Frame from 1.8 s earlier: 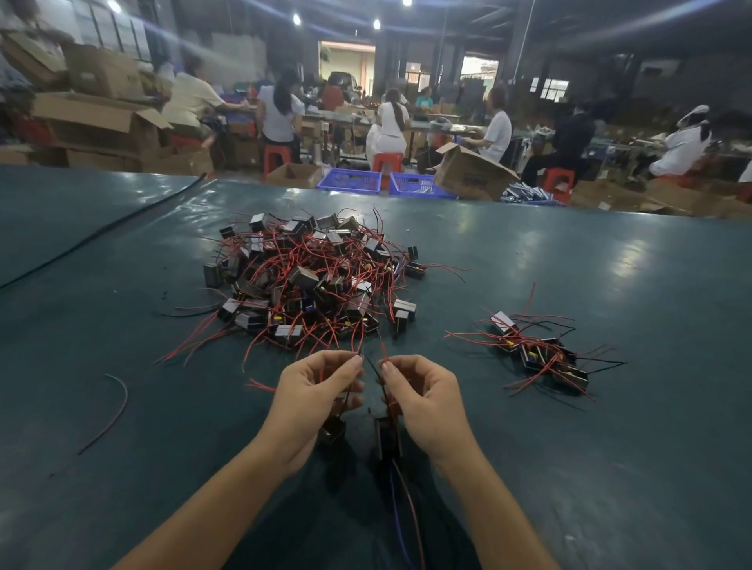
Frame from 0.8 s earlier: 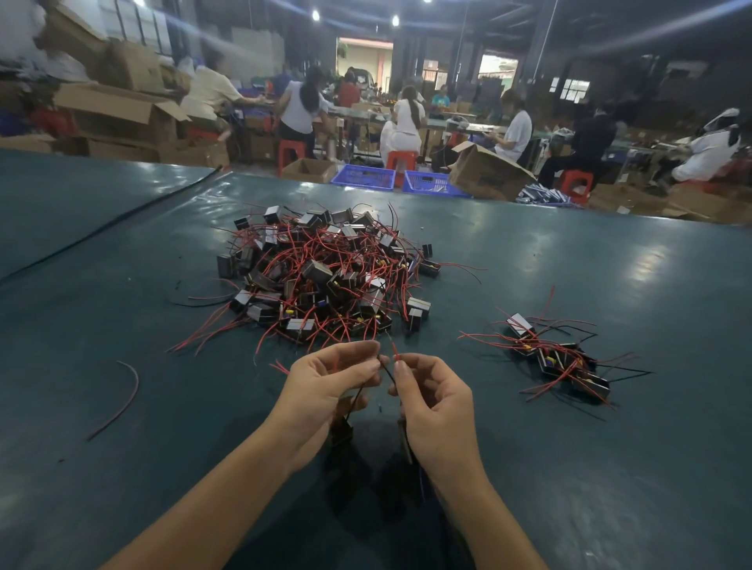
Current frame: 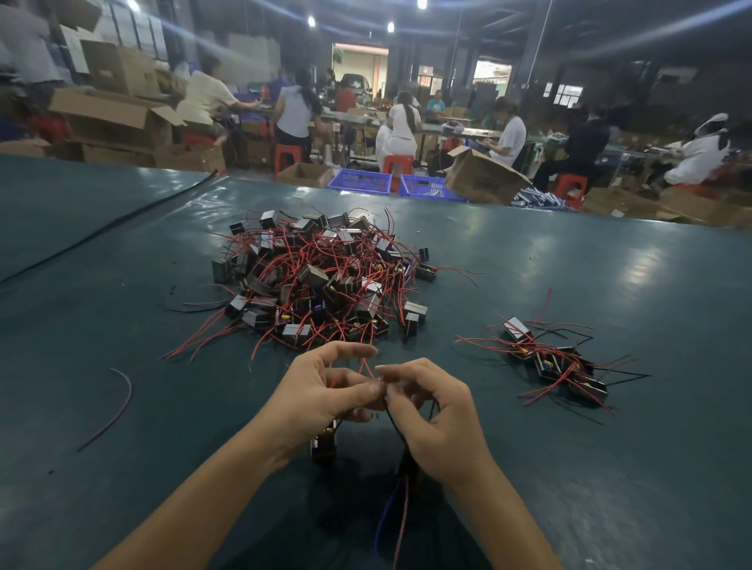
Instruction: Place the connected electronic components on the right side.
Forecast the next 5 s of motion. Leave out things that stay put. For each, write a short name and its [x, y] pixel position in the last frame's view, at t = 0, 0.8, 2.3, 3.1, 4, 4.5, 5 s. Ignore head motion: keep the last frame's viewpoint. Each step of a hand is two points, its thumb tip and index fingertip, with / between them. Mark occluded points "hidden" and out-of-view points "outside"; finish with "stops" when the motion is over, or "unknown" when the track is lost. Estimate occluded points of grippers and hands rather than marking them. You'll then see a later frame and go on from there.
small black wired module: [323, 444] [343, 449] [329, 453] [323, 447] [316, 438] [313, 432] hidden
small black wired module: [408, 465] [400, 455] [395, 473] [393, 478] [380, 457] [379, 469] [374, 478]
left hand: [384, 388]/[378, 353] [393, 383]/[399, 395] [398, 394]/[399, 401] [391, 400]/[392, 402] [371, 377]/[373, 379] [377, 394]/[378, 398] [384, 404]/[388, 403]
right hand: [389, 384]/[375, 372] [398, 366]/[395, 376] [393, 370]/[393, 381] [390, 382]/[392, 394] [427, 377]/[446, 346] [388, 391]/[383, 380] [390, 391]/[393, 403]

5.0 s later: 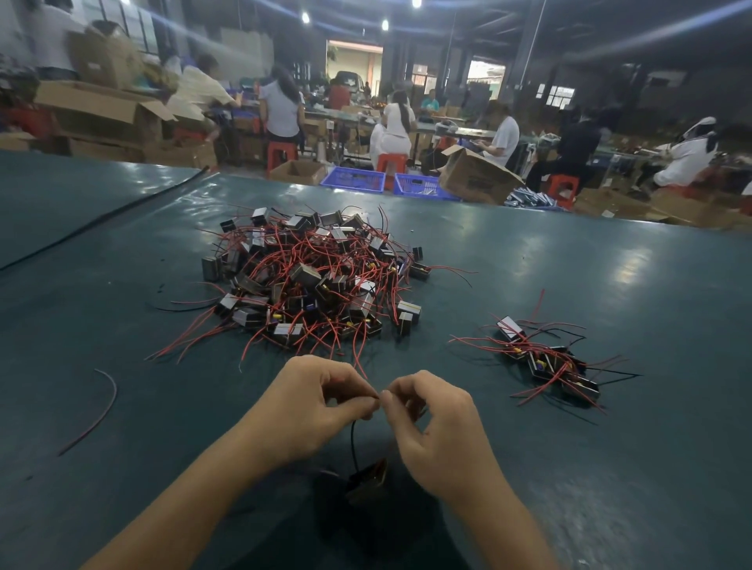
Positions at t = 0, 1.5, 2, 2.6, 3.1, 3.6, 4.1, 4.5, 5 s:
small black wired module: [367, 482] [331, 478] [333, 474] [337, 472] [332, 475] [333, 473] stops
left hand: [377, 405]/[381, 405] [376, 395]/[381, 393] [380, 406]/[384, 396] [381, 407]/[381, 399] [379, 400]/[382, 394] [379, 402]/[381, 393] [374, 393]/[383, 386] [382, 408]/[384, 397] [374, 394]/[378, 389]
right hand: [383, 392]/[386, 405] [377, 395]/[381, 394] [379, 394]/[381, 406] [385, 400]/[389, 420] [376, 396]/[379, 396] [379, 385]/[384, 411] [382, 385]/[383, 385] [384, 399]/[386, 417] [381, 391]/[383, 399]

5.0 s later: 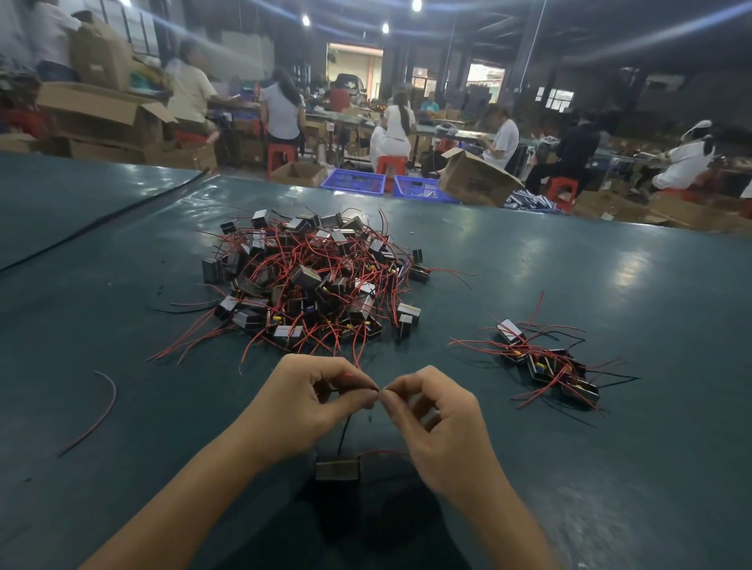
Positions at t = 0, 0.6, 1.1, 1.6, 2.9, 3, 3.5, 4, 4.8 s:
small black wired module: hidden [305, 422] [298, 432] [319, 426] [333, 428] [331, 429] [326, 427] [322, 431] [317, 440]
small black wired module: [337, 471] [346, 440] [344, 440] [344, 451] [347, 469] [349, 461] [348, 457] [346, 465] [342, 468]
left hand: [374, 396]/[378, 391] [352, 367]/[354, 363] [352, 368]/[328, 371] [366, 375]/[373, 373] [368, 362]/[376, 360] [368, 359]/[375, 359] [368, 361]/[369, 354] [366, 377]/[377, 366] [371, 382]/[373, 395]
right hand: [381, 393]/[384, 401] [395, 393]/[397, 387] [387, 401]/[382, 390] [386, 391]/[377, 400] [380, 368]/[365, 374] [370, 371]/[361, 366] [370, 372]/[362, 361] [369, 375]/[367, 371] [380, 377]/[376, 391]

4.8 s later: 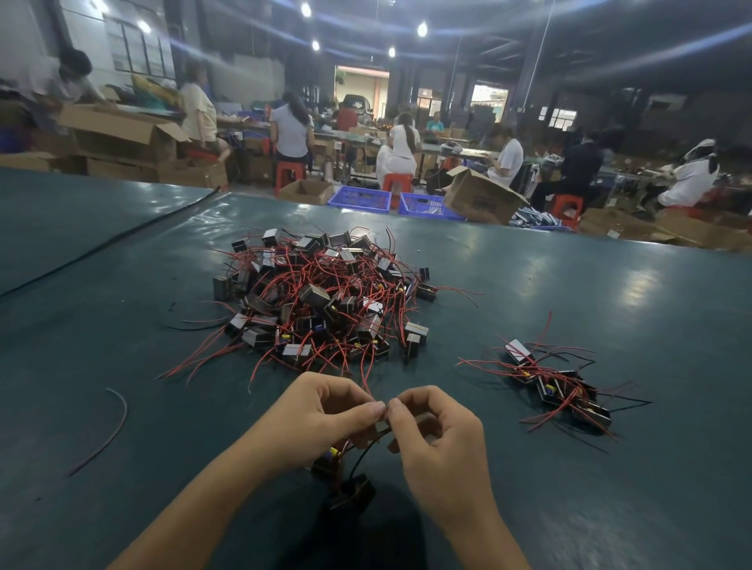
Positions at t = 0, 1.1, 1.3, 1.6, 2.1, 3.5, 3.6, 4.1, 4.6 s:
small black wired module: [351, 495] [352, 475] [356, 472] [355, 475] [354, 473] [352, 467] stops
left hand: [381, 405]/[383, 419] [383, 408]/[388, 411] [388, 412]/[390, 416] [377, 402]/[379, 410] [387, 425]/[390, 427] [381, 411]/[382, 415] [384, 417]/[385, 419] [378, 406]/[377, 410] [385, 417]/[385, 419]
right hand: [390, 400]/[386, 415] [390, 405]/[396, 391] [395, 418]/[408, 409] [383, 416]/[374, 407] [392, 423]/[398, 453] [387, 418]/[395, 427] [389, 421]/[397, 436] [382, 412]/[389, 422] [387, 420]/[394, 430]

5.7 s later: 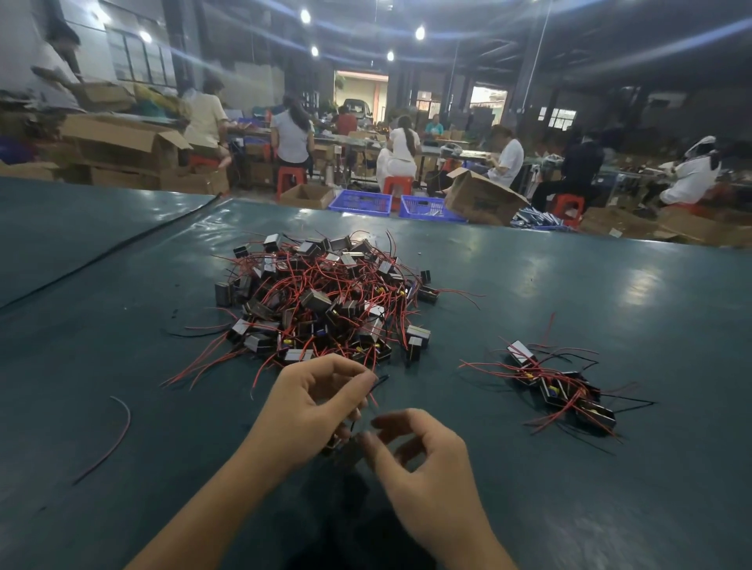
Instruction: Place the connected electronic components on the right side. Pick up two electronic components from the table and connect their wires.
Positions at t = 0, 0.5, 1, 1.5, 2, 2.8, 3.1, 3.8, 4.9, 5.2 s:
small black wired module: [335, 443] [412, 414] [467, 394] [534, 370] [532, 400] stops
small black wired module: [350, 455] [425, 429] [484, 408] [538, 355] [540, 363] stops
small black wired module: [415, 348] [415, 348] [415, 348] [415, 348] [415, 348] [388, 406] [339, 450] [326, 460] [332, 487] [332, 484]
small black wired module: [418, 334] [418, 334] [418, 334] [418, 334] [418, 334] [418, 334] [418, 334] [419, 378] [402, 463] [401, 462]
left hand: [370, 384]/[374, 386] [400, 410]/[395, 411] [335, 388]/[333, 398] [318, 389]/[321, 383] [322, 394]/[325, 389] [346, 389]/[348, 407] [347, 385]/[359, 398] [341, 381]/[350, 388] [355, 384]/[367, 393] [352, 393]/[358, 381]
right hand: [354, 438]/[366, 432] [349, 448]/[340, 433] [506, 342]/[500, 354] [553, 362]/[558, 362] [413, 357]/[422, 334] [398, 393]/[395, 381] [395, 356]/[396, 365] [413, 372]/[412, 350] [400, 423]/[402, 422] [404, 433]/[402, 421]

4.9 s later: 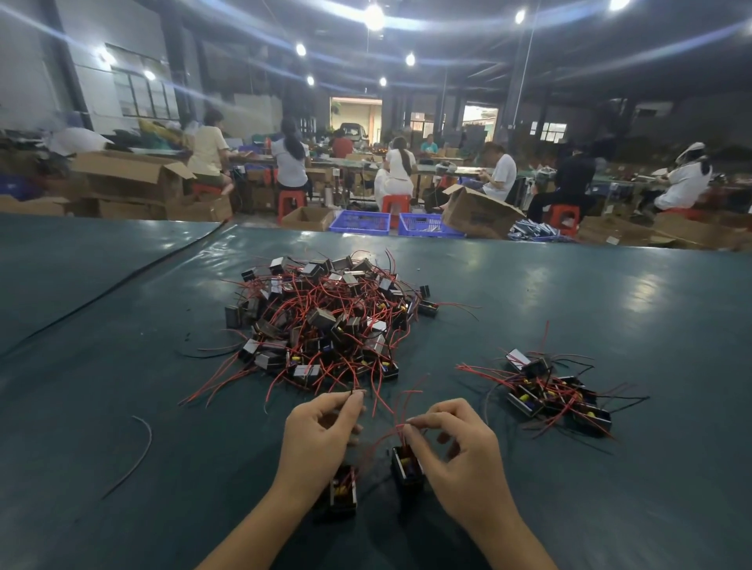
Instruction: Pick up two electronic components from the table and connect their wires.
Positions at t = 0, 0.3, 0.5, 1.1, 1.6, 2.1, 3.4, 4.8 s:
small black wired module: [342, 491] [342, 490] [342, 485] [349, 492] hidden hidden [313, 440] [355, 473]
small black wired module: [407, 467] [406, 467] [407, 467] [403, 462] [398, 476] [386, 489] hidden [458, 430]
small black wired module: [387, 369] [387, 369] [387, 369] [387, 369] [387, 369] [387, 369] [387, 369] [383, 481]
left hand: [360, 395]/[372, 403] [358, 404]/[363, 392] [355, 395]/[362, 388] [382, 418]/[389, 415] [377, 420]/[381, 403] [376, 415]/[385, 396] [312, 374]/[312, 373] [361, 392]/[365, 386]
right hand: [404, 431]/[406, 429] [408, 440]/[406, 428] [415, 436]/[415, 420] [408, 433]/[413, 431] [439, 399]/[411, 419] [394, 446]/[402, 453] [396, 363]/[405, 342] [380, 410]/[378, 414]

